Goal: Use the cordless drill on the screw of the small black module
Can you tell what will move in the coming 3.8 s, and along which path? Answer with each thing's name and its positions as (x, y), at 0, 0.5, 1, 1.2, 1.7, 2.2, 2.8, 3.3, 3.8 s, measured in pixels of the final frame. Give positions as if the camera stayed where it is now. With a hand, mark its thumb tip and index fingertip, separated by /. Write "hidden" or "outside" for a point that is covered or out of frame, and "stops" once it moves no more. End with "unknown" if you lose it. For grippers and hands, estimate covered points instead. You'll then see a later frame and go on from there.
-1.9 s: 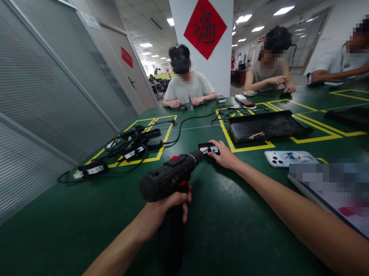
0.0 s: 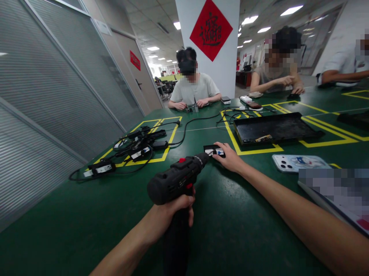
left hand: (194, 197)/(197, 196) (194, 196)/(199, 188) (194, 195)/(199, 187) (195, 196)/(199, 188) (194, 196)/(197, 194) (194, 196)/(198, 188) (194, 197)/(198, 190) (195, 196)/(199, 192) (195, 196)/(199, 195)

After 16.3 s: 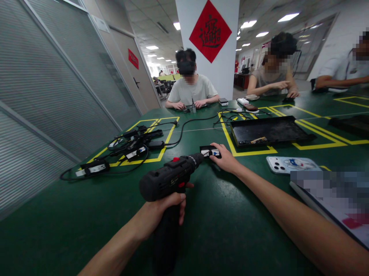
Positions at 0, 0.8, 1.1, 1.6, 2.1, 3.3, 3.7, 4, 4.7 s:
left hand: (186, 193)/(191, 184) (186, 195)/(190, 191) (185, 194)/(190, 188) (185, 194)/(190, 190) (186, 195)/(189, 194) (186, 194)/(189, 194) (186, 193)/(191, 189) (186, 194)/(190, 191) (185, 193)/(191, 187)

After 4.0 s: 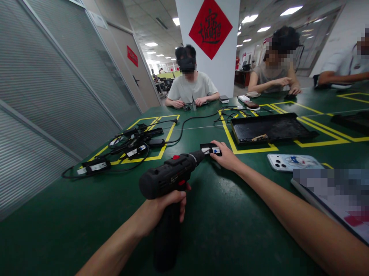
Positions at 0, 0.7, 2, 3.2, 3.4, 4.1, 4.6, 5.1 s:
left hand: (186, 191)/(191, 188) (185, 191)/(192, 184) (188, 191)/(190, 190) (187, 191)/(192, 186) (187, 191)/(190, 191) (188, 191)/(191, 189) (187, 191)/(192, 186) (187, 190)/(191, 181)

